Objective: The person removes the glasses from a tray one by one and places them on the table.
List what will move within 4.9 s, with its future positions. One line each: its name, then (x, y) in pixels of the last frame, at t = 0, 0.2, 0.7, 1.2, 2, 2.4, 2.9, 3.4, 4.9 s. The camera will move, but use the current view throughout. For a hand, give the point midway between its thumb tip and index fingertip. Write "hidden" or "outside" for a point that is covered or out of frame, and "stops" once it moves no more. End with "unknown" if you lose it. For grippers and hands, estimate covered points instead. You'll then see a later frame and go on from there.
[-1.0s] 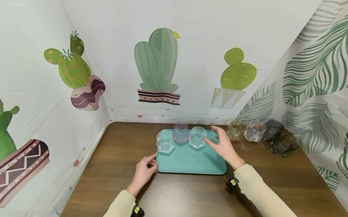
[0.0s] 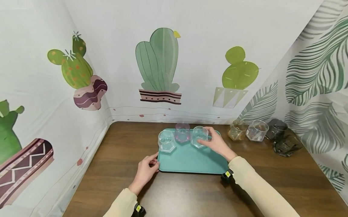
clear hexagonal glass: (200, 137) (200, 137) (206, 141) (216, 143) (237, 146) (248, 148) (260, 147) (265, 148) (267, 146)
right hand: (202, 134) (203, 135) (208, 138) (219, 140) (242, 144) (253, 146) (266, 146) (271, 147) (275, 145)

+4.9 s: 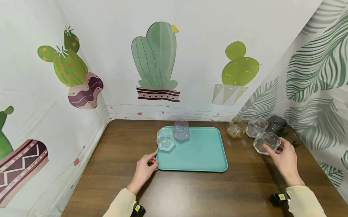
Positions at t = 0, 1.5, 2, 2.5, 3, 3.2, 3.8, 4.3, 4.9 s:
right hand: (274, 143) (255, 139) (232, 138) (212, 136) (199, 132) (195, 131) (187, 128) (184, 127) (184, 128)

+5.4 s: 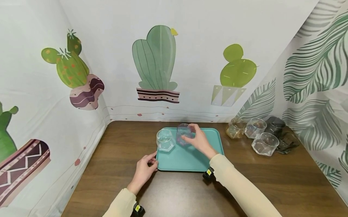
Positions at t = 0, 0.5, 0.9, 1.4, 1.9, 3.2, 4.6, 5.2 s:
purple hexagonal glass: (184, 135) (192, 139) (203, 142) (214, 143) (229, 144) (243, 144) stops
right hand: (186, 131) (193, 135) (204, 138) (218, 140) (233, 141) (250, 142) (252, 140) (232, 138)

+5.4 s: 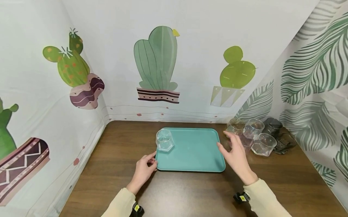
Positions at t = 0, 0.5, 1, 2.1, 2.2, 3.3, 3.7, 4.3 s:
clear gold-rimmed glass: (165, 140) (165, 140) (165, 140) (164, 139) (165, 139) (180, 145) (191, 146) (206, 148)
right hand: (222, 138) (198, 138) (179, 136) (164, 137) (164, 137) (179, 142) (191, 143) (207, 145)

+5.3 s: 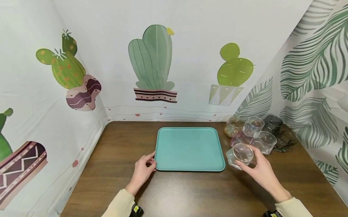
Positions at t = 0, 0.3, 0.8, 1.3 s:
clear gold-rimmed glass: (240, 156) (248, 160) (254, 161) hidden
right hand: (242, 154) (251, 158) (257, 159) unknown

